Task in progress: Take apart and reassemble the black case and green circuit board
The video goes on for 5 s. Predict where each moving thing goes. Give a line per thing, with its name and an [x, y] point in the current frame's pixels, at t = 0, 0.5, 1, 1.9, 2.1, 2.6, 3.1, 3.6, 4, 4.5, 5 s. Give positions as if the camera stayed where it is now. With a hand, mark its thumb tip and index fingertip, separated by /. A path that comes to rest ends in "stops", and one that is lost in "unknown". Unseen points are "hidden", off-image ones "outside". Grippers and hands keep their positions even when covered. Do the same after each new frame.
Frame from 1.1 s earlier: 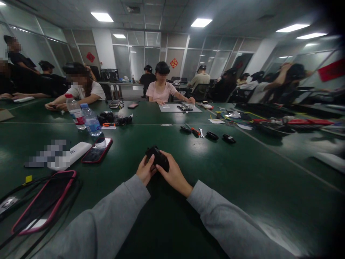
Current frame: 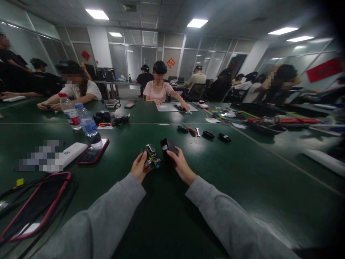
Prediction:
black plastic case: [169, 150] [162, 154] [163, 156] [165, 155] [165, 155] [165, 155] [165, 155] [165, 155] [165, 155] [165, 155] [162, 159]
green circuit board: [151, 157] [151, 156] [153, 156] [150, 156] [151, 157] [161, 151] [158, 154] [158, 156] [201, 136] [166, 148] [165, 151]
left hand: [148, 152]/[150, 151] [146, 151]/[149, 151] [147, 151]/[150, 151] [149, 154]/[147, 154] [151, 155]/[147, 155] [153, 154]/[148, 150] [153, 155]/[150, 154] [155, 159]/[151, 157] [139, 149]/[142, 151] [142, 150]/[144, 152] [143, 151]/[144, 152]
right hand: [169, 151]/[172, 146] [168, 154]/[166, 150] [169, 154]/[167, 151] [152, 171]/[148, 158] [156, 167]/[154, 151] [165, 157]/[169, 146] [160, 161]/[161, 149] [158, 164]/[160, 151] [199, 135]/[210, 130] [166, 152]/[167, 137] [166, 156]/[165, 142]

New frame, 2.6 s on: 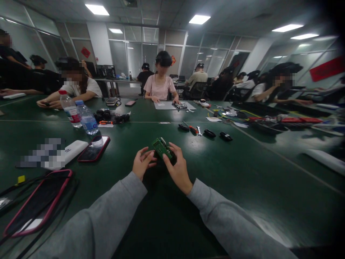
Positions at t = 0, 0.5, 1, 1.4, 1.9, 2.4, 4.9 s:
black plastic case: [169, 155] [169, 155] [169, 155] [169, 155] [169, 155] [164, 157] [228, 141]
green circuit board: [162, 150] [159, 152] [159, 155] [203, 134] [167, 147] [166, 150] [227, 138]
left hand: [154, 153]/[148, 149] [154, 154]/[151, 153] [156, 157]/[152, 155] [140, 147]/[142, 149] [143, 148]/[144, 150] [144, 149]/[144, 150] [149, 150]/[150, 151]
right hand: [166, 156]/[170, 144] [161, 159]/[162, 148] [159, 162]/[161, 149] [200, 134]/[211, 129] [167, 151]/[168, 136] [166, 155]/[166, 140] [226, 146]/[234, 143]

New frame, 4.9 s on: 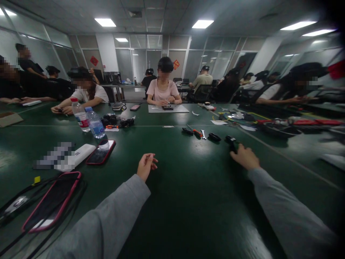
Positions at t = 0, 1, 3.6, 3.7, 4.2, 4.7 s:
black plastic case: [232, 146] [155, 162] [155, 161] [154, 161] [153, 164] [153, 164]
green circuit board: [232, 142] [154, 165] hidden hidden [158, 167] [159, 166]
right hand: [232, 151]/[240, 148] [157, 168]/[161, 157] [164, 172]/[164, 158] [160, 163]/[165, 152] [152, 176]/[157, 157] [154, 176]/[158, 156]

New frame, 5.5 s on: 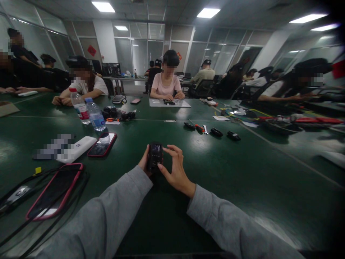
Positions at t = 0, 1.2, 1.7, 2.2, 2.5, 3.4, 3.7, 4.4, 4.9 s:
black plastic case: [156, 156] [159, 156] [165, 154] [165, 152] [169, 150] [175, 147] [175, 149] stops
left hand: [149, 145]/[161, 150] [153, 146]/[164, 150] [160, 150]/[159, 149] [159, 150]/[157, 149] [159, 150]/[157, 150] [158, 149]/[154, 148] [158, 149]/[154, 148] [159, 150]/[153, 149] [159, 150]/[156, 149]
right hand: [161, 165]/[165, 149] [162, 161]/[167, 148] [161, 163]/[167, 147] [162, 161]/[166, 147] [167, 156]/[170, 143] [179, 150]/[178, 143] [181, 147]/[178, 146] [162, 163]/[159, 149] [168, 159]/[161, 146]

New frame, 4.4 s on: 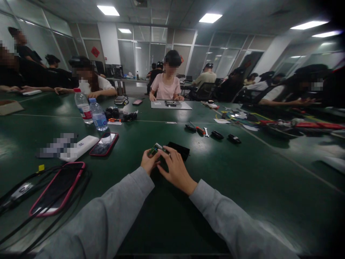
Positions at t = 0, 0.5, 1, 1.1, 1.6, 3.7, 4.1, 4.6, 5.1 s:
black plastic case: [179, 151] [179, 151] [179, 151] [179, 151] [179, 151] [264, 153] [177, 150] [164, 151] [168, 154]
green circuit board: [157, 151] [162, 150] [184, 139] [185, 138] [179, 144] [266, 151] [175, 148] [162, 154] [166, 161]
left hand: [160, 151]/[154, 150] [160, 151]/[157, 149] [162, 152]/[160, 150] [160, 152]/[158, 149] [157, 149]/[156, 148] [160, 151]/[160, 150] [160, 151]/[156, 144] [157, 149]/[155, 144] [160, 150]/[159, 144]
right hand: [164, 164]/[161, 150] [169, 160]/[163, 147] [185, 142]/[188, 133] [185, 140]/[189, 131] [179, 145]/[179, 137] [261, 154]/[272, 151] [177, 157]/[178, 143] [170, 157]/[171, 147] [172, 157]/[169, 151]

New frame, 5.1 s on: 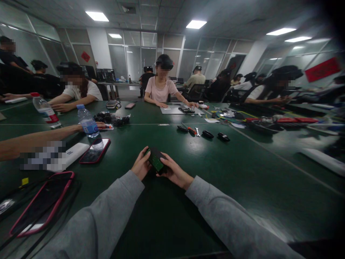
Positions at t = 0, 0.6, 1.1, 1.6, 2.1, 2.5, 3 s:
black plastic case: [156, 158] [157, 158] [167, 150] [163, 157] stops
green circuit board: [157, 164] [151, 163] [151, 159] [152, 159] [152, 161] [149, 156] [160, 152]
left hand: [151, 153]/[150, 148] [154, 156]/[155, 154] [149, 151]/[151, 152] [149, 152]/[152, 152] [150, 153]/[154, 153] [149, 151]/[153, 150] [154, 154]/[148, 146]
right hand: [162, 160]/[160, 154] [158, 165]/[161, 153] [168, 154]/[172, 146] [168, 154]/[166, 151] [174, 151]/[173, 146] [152, 175]/[151, 160] [167, 157]/[166, 148]

